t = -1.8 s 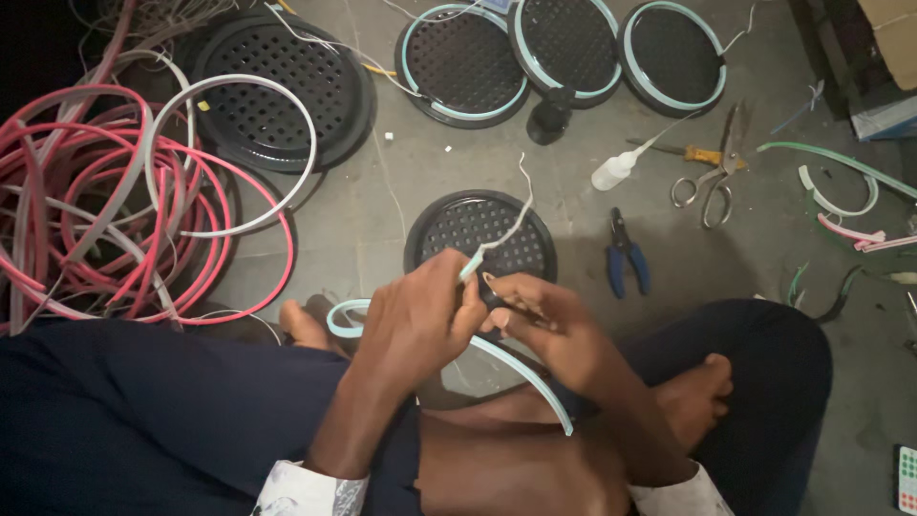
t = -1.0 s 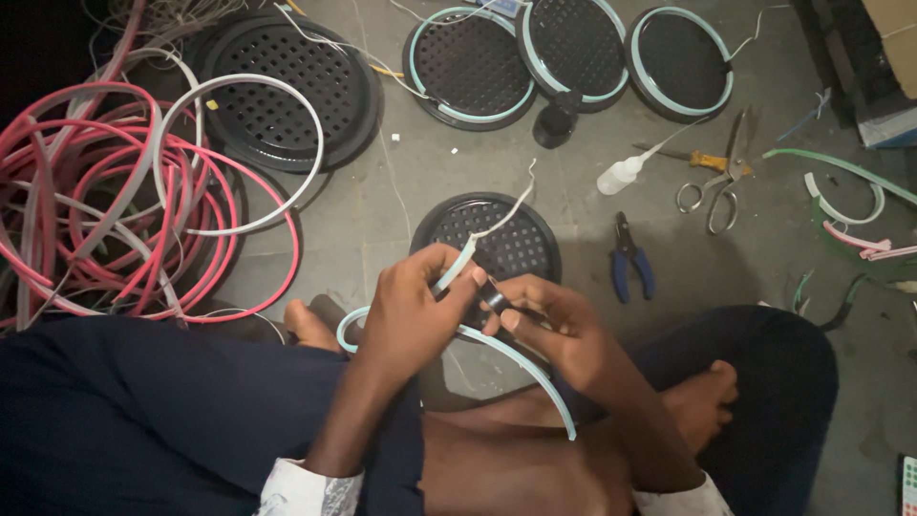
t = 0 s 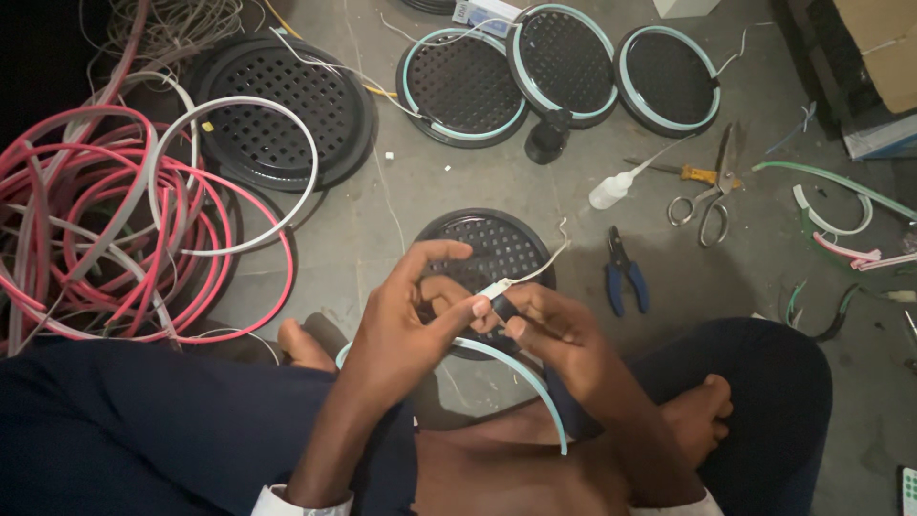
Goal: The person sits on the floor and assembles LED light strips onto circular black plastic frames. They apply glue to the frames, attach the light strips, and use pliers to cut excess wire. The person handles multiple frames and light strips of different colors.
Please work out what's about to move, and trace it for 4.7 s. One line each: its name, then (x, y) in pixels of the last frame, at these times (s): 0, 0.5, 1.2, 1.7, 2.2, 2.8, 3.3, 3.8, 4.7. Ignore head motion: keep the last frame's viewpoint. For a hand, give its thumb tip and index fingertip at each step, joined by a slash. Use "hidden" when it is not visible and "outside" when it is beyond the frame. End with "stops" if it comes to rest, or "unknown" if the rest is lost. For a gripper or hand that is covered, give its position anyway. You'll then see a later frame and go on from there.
light blue LED strip with white wire: (470, 344) (470, 344) (465, 342) (345, 336) (348, 350) (345, 354) (367, 359) (363, 347) (381, 302)
black tape roll: (504, 308) (506, 310) (502, 301) (514, 292) (508, 289) (503, 315) (509, 333) (545, 307) (528, 309)
left hand: (481, 304)/(470, 256) (484, 308)/(483, 285) (471, 285)/(471, 285) (482, 317)/(486, 317) (497, 330)/(498, 324) (488, 302)/(488, 295) (489, 296)/(492, 306) (508, 320)/(503, 314) (512, 335)/(523, 325)
right hand: (511, 327)/(491, 315) (511, 325)/(496, 315) (515, 324)/(494, 311) (535, 301)/(514, 282) (532, 286)/(516, 282) (532, 295)/(520, 271) (522, 338)/(506, 306) (569, 313)/(554, 268) (540, 306)/(540, 282)

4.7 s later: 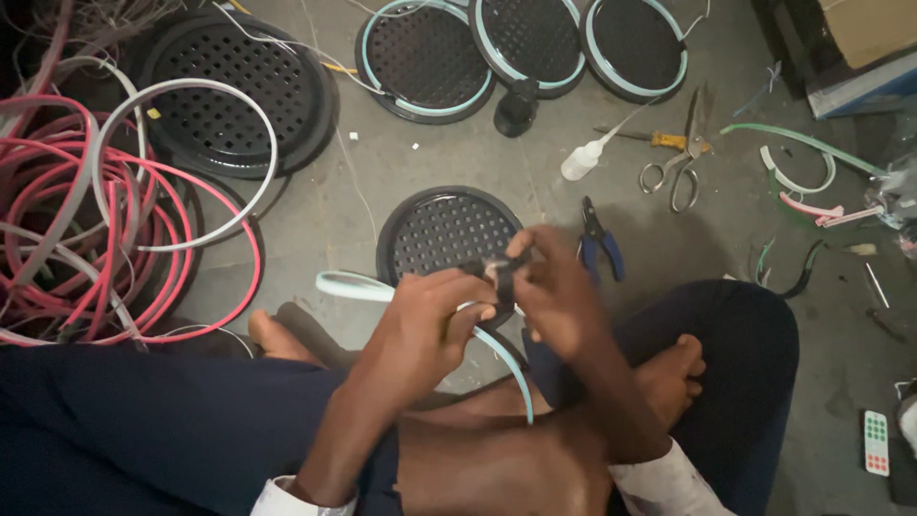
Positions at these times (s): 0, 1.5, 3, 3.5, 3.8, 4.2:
light blue LED strip with white wire: (344, 285) (337, 310) (360, 277) (373, 262) (399, 331) (405, 327)
black tape roll: (500, 284) (507, 294) (469, 274) (478, 282) (487, 271) (505, 291)
left hand: (482, 310)/(492, 299) (480, 287)/(476, 290) (447, 259)/(450, 247) (451, 279)/(448, 275) (419, 255)/(416, 254) (425, 260)/(431, 259)
right hand: (512, 280)/(510, 256) (525, 287)/(514, 261) (470, 279)/(469, 256) (483, 282)/(479, 276) (520, 277)/(492, 259) (507, 270)/(482, 269)

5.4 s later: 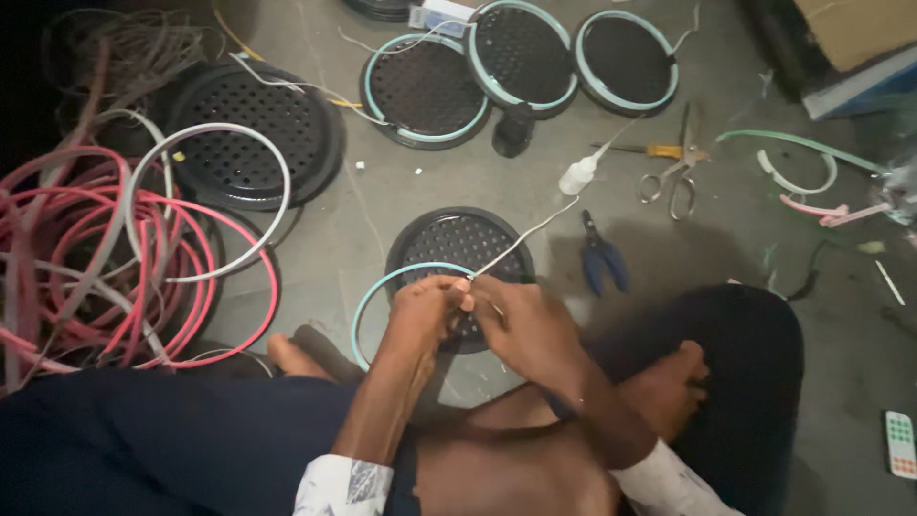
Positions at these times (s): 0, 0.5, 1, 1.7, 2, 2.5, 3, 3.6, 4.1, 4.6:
light blue LED strip with white wire: (362, 304) (365, 295) (353, 292) (358, 299) (353, 298) (346, 291) (348, 290) (349, 285) (356, 282) (357, 286)
black tape roll: (497, 319) (503, 384) (510, 463) hidden hidden hidden hidden hidden hidden hidden
left hand: (464, 286)/(471, 290) (470, 277)/(467, 286) (486, 295)/(481, 295) (489, 292)/(482, 298) (490, 293)/(481, 305) (493, 282)/(485, 293) (474, 282)/(477, 296) (473, 279)/(474, 296) (473, 283)/(477, 294) (481, 287)/(487, 298)
right hand: (475, 303)/(471, 291) (406, 406)/(400, 371) (520, 447)/(491, 440) outside (480, 191)/(475, 163) (492, 293)/(481, 290) (491, 286)/(490, 283) (489, 286)/(494, 303) (482, 295)/(485, 300) (487, 295)/(500, 306)

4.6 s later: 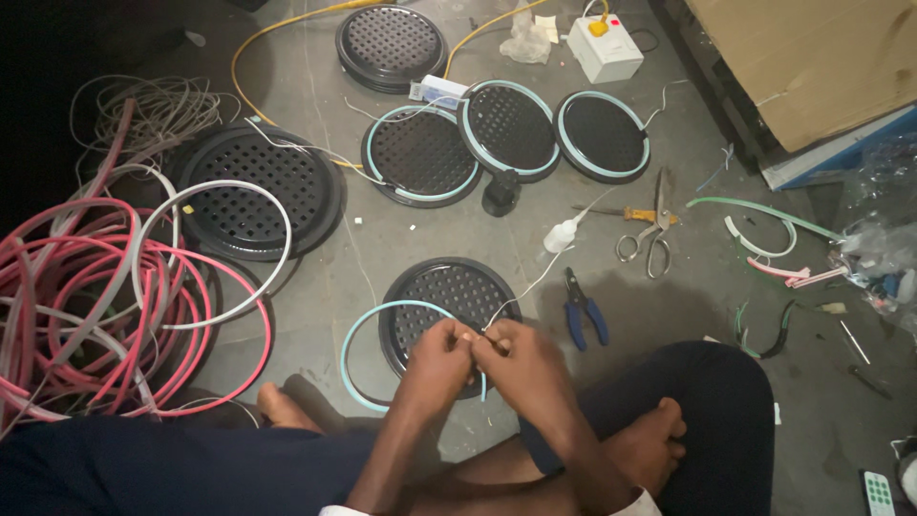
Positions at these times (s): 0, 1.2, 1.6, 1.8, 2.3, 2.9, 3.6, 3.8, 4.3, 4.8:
light blue LED strip with white wire: (352, 330) (350, 330) (351, 324) (356, 320) (445, 412) (448, 402) (459, 396) (458, 397) (446, 396) (446, 397)
left hand: (469, 333)/(475, 344) (461, 333)/(466, 330) (458, 322)/(465, 333) (470, 337)/(482, 323) (394, 298)/(397, 284) (382, 359)/(338, 326) (421, 318)/(387, 289) (424, 329)/(385, 291) (394, 280)/(381, 271) (420, 277)/(433, 261)
right hand: (474, 341)/(487, 352) (480, 326)/(472, 334) (473, 326)/(468, 335) (477, 324)/(482, 332) (510, 311)/(510, 318) (509, 262)/(500, 238) (501, 288)/(490, 268) (504, 295)/(487, 272) (477, 287)/(464, 270) (471, 297)/(457, 263)

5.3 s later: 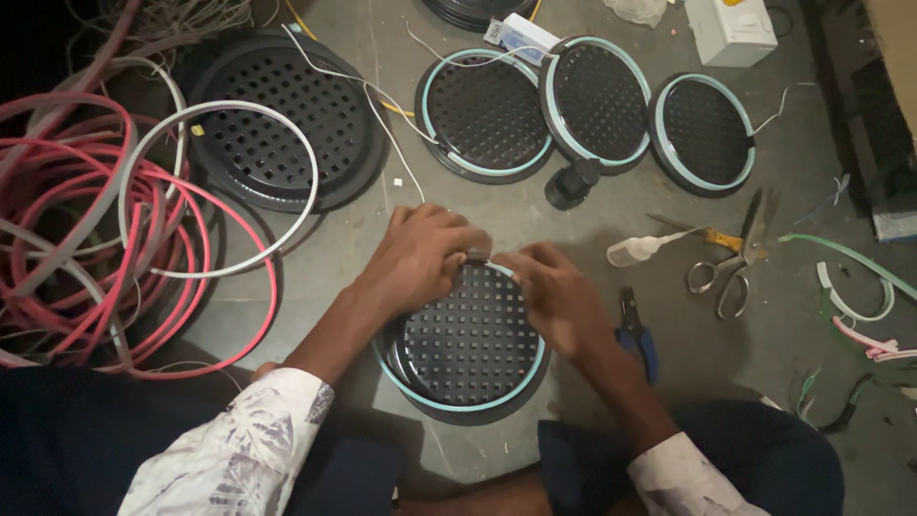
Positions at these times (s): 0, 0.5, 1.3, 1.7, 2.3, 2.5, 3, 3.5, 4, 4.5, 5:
small white glue bottle: (633, 251) (633, 251) (633, 251) (638, 248) (611, 288) (588, 294) (575, 289) (574, 290) (572, 289) (620, 289) (629, 265)
left hand: (459, 265)/(481, 252) (447, 269)/(477, 259) (446, 270)/(480, 256) (453, 263)/(481, 259) (443, 265)/(478, 255) (441, 268)/(476, 259) (436, 267)/(481, 263) (435, 270)/(480, 264) (446, 266)/(481, 263) (440, 270)/(481, 262) (447, 273)/(481, 258)
right hand: (514, 297)/(496, 259) (513, 296)/(495, 257) (553, 273)/(557, 255) (625, 256)/(643, 244) (616, 307)/(619, 272) (602, 316)/(599, 281) (592, 307)/(582, 275) (590, 306)/(577, 274) (593, 306)/(578, 275) (632, 307)/(628, 274) (628, 271)/(647, 251)

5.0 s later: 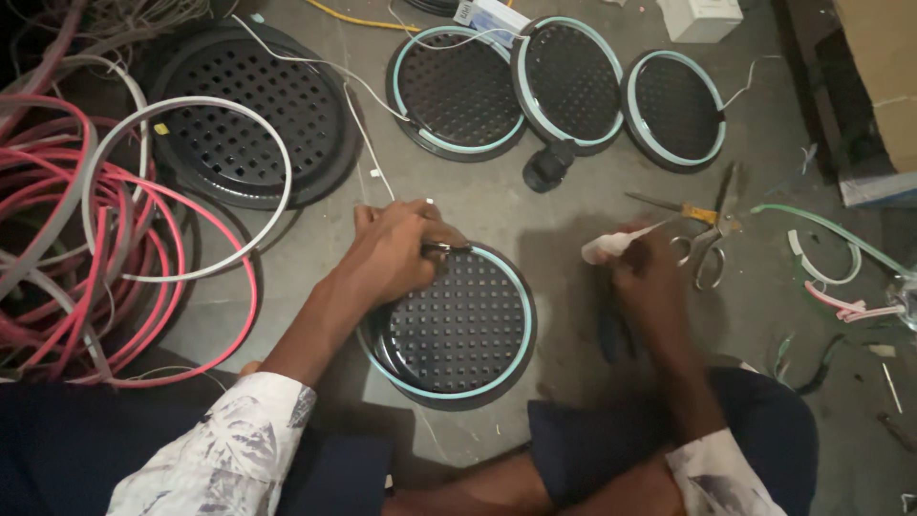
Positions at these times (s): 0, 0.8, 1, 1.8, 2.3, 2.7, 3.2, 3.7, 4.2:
light blue LED strip with white wire: (453, 396) (452, 398) (452, 400) (444, 403) (447, 416) (451, 414) (450, 409) (445, 406) (445, 403)
left hand: (428, 263)/(462, 246) (434, 263)/(463, 246) (429, 263)/(462, 247) (362, 313)/(344, 312) (369, 313)/(359, 285) (376, 294)/(387, 261) (375, 292)/(383, 256) (374, 295)/(372, 264) (375, 293)/(371, 262)
right hand: (608, 252)/(625, 232) (585, 285)/(599, 283) (567, 292)/(575, 289) (525, 323)/(532, 294) (525, 326)/(526, 292) (523, 329)/(520, 292) (492, 392)/(497, 370) (476, 404)/(475, 392) (476, 406)/(474, 390)

